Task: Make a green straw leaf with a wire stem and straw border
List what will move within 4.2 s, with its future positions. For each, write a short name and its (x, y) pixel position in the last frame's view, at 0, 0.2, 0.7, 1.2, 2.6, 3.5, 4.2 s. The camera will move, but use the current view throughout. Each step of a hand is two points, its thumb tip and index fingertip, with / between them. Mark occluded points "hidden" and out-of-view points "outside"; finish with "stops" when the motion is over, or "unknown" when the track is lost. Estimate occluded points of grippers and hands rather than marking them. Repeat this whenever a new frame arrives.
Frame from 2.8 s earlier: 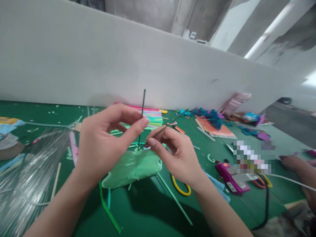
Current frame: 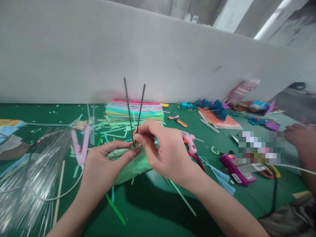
light green straw leaf: (131, 165) (131, 166) (131, 167) (131, 166) (134, 165) (133, 169) (140, 173)
dark green wire stem: (129, 112) (129, 112) (127, 113) (128, 113) (131, 114) (131, 116) (131, 119)
dark green wire stem: (140, 115) (139, 115) (135, 117) (135, 116) (133, 116) (133, 119) (133, 122)
left hand: (136, 149)/(134, 148) (136, 149)/(133, 147) (136, 150)/(131, 147) (137, 150)/(134, 147) (133, 146)/(133, 146) (131, 139)/(130, 129) (133, 130)/(133, 132)
right hand: (139, 136)/(139, 142) (141, 137)/(139, 141) (139, 138)/(137, 144) (137, 137)/(135, 142) (140, 148)/(139, 150) (139, 148)/(138, 150) (140, 158)/(139, 156)

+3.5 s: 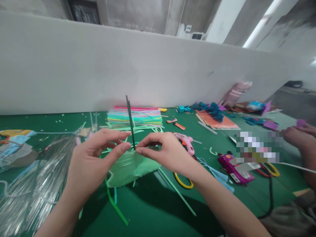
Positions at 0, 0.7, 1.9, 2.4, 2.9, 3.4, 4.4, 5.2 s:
light green straw leaf: (132, 168) (138, 171) (138, 182) (139, 187) (150, 141) (132, 144) (114, 149) (111, 205)
dark green wire stem: (130, 122) (130, 125) (130, 132) (114, 146) hidden hidden (141, 185) (149, 194)
dark green wire stem: (132, 125) (131, 127) (131, 134) (116, 148) hidden hidden (142, 185) (149, 196)
left hand: (130, 142)/(129, 134) (131, 134)/(131, 135) (133, 138)/(131, 141) (117, 152)/(115, 156) unknown
right hand: (137, 150)/(136, 152) (138, 158)/(137, 157) (137, 150)/(136, 152) (158, 188)/(145, 212) (171, 134)/(169, 129) (156, 125)/(151, 132) (142, 195)/(142, 196) (155, 194)/(151, 197)

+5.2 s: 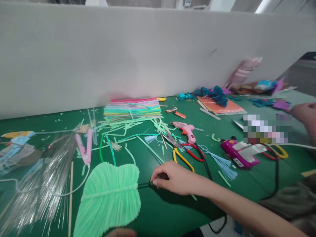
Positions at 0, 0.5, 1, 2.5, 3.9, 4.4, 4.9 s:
light green straw leaf: (110, 196) (116, 196) (107, 182) stops
dark green wire stem: (149, 184) (151, 175) (146, 155) (143, 159) (146, 157) stops
dark green wire stem: (149, 186) (151, 177) (148, 160) (144, 160) (147, 158) (148, 160) (147, 161)
small pink hot glue gun: (186, 130) (186, 130) (184, 128) (161, 140) (182, 128) (189, 132) (191, 134)
right hand: (155, 184)/(152, 186) (157, 177)/(151, 179) (182, 133)/(192, 134) (170, 148)/(170, 139) (182, 135)/(190, 130) (188, 134)/(195, 130) (156, 164)/(154, 161)

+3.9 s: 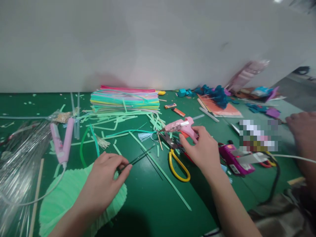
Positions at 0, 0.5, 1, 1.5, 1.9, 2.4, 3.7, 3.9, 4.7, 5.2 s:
light green straw leaf: (79, 201) (79, 201) (79, 201) (79, 201) (74, 206) hidden (94, 200) (93, 202) (107, 179) (104, 183)
dark green wire stem: (138, 158) (138, 159) (139, 160) (138, 164) (138, 162) (130, 136) (99, 103) (102, 104) (109, 99) (111, 99)
dark green wire stem: (139, 160) (139, 163) (139, 164) (139, 166) (140, 166) (131, 136) (102, 103) (104, 104) (110, 101) (112, 101)
small pink hot glue gun: (183, 127) (188, 133) (190, 135) stops
left hand: (130, 165)/(128, 168) (129, 168)/(129, 170) (130, 168)/(130, 173) (130, 171)/(130, 174) (130, 168)/(129, 172) (130, 153)/(123, 158) (105, 130)/(105, 130) (107, 130)/(106, 130) (115, 129)/(114, 128) (115, 127)/(115, 125)
right hand: (181, 135)/(190, 130) (187, 135)/(194, 131) (150, 169)/(148, 167) (148, 165)/(145, 162) (151, 154)/(149, 144) (135, 118)/(138, 126) (110, 151)/(109, 145) (108, 153)/(109, 147) (115, 140)/(116, 134) (113, 141)/(116, 137)

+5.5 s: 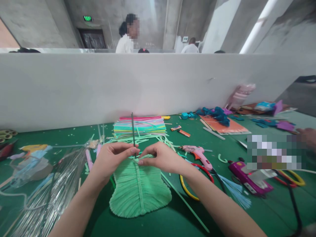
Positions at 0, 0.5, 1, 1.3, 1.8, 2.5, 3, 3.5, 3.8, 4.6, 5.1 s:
light green straw leaf: (139, 188) (143, 186) (145, 186) (146, 186) (147, 187) (148, 190) (149, 190) (150, 187) stops
dark green wire stem: (133, 136) (141, 136) (141, 138) (143, 138) (144, 137) (146, 139) (146, 139) (145, 140) (147, 141) stops
dark green wire stem: (134, 136) (142, 136) (142, 138) (144, 138) (146, 137) (148, 139) (147, 139) (147, 140) (148, 141) stops
left hand: (138, 148)/(137, 150) (145, 153)/(145, 155) (146, 156)/(146, 154) (147, 157)/(147, 155) (147, 155)/(147, 155) (149, 158)/(150, 158) (149, 158)/(149, 158) (150, 158)/(149, 158) (152, 160)/(150, 164) (149, 159)/(150, 159) (151, 158)/(150, 157)
right hand: (137, 164)/(138, 163) (142, 147)/(142, 147) (140, 149)/(142, 147) (143, 147)/(143, 145) (143, 140)/(144, 143) (147, 139)/(148, 146) (149, 140)/(147, 145) (148, 138)/(141, 143) (148, 142)/(145, 148) stops

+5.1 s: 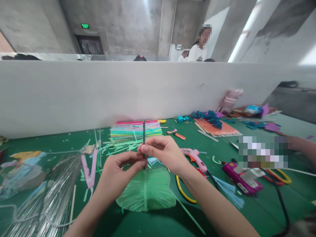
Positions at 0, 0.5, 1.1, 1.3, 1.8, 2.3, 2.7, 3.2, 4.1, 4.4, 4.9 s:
light green straw leaf: (146, 190) (146, 191) (145, 192) (145, 191) (146, 189) (146, 190) (134, 188) (136, 183) (145, 168) (136, 177) (115, 212)
dark green wire stem: (144, 143) (145, 143) (144, 143) (143, 143) (146, 142) (145, 143) (144, 136) (143, 135) (165, 115) (178, 165) outside
dark green wire stem: (145, 143) (146, 143) (145, 143) (144, 143) (147, 142) (146, 143) (144, 136) (144, 135) (166, 116) (178, 166) outside
left hand: (146, 162)/(146, 161) (148, 164)/(148, 162) (149, 163)/(148, 164) (148, 162)/(146, 164) (146, 176)/(148, 165) (146, 171)/(147, 170) (140, 161)/(140, 161) (141, 160)/(140, 158) (125, 177)/(129, 167) (111, 158)/(112, 158) (118, 167)/(117, 169)
right hand: (142, 145)/(141, 153) (141, 149)/(144, 151) (143, 147)/(145, 148) (147, 140)/(142, 147) (145, 145)/(148, 148) (144, 143)/(146, 148) (139, 155)/(144, 157) (140, 153)/(143, 155) (154, 135)/(158, 141) (160, 167)/(162, 161) (158, 185)/(167, 193)

